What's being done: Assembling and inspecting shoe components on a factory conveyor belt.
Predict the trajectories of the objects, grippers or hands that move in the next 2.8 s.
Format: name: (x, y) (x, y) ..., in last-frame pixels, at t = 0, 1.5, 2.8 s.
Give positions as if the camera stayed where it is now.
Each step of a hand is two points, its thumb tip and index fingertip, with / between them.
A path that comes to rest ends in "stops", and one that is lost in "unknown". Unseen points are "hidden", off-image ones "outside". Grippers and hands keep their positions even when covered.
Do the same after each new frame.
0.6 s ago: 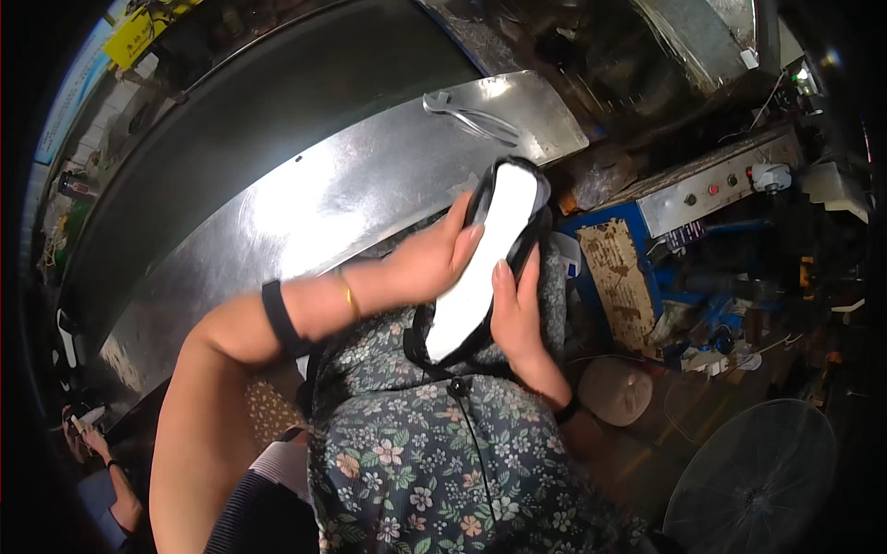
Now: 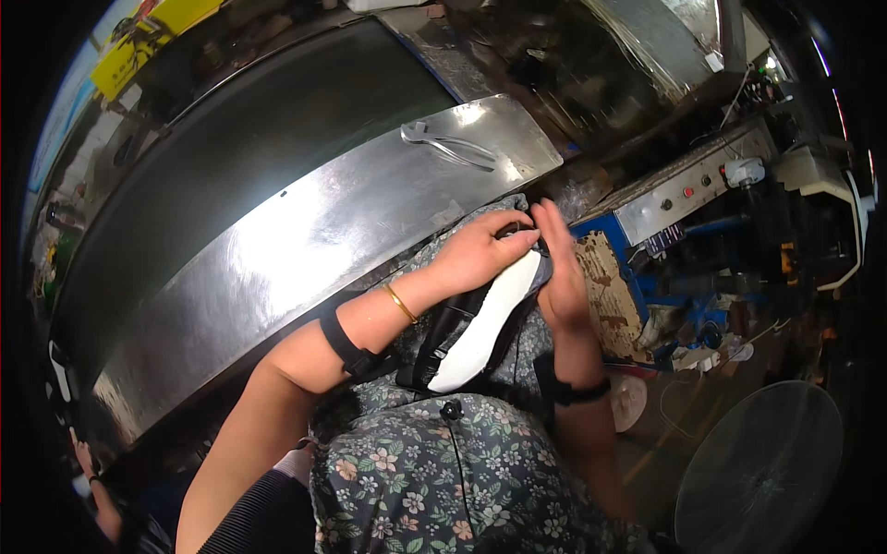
black shoe with white sole: (480, 316) (525, 335) hidden
left hand: (528, 231)/(529, 222) (390, 234)/(376, 201) (380, 231)/(364, 196)
right hand: (562, 238)/(538, 218) (506, 207)/(508, 175) (457, 151)/(460, 123)

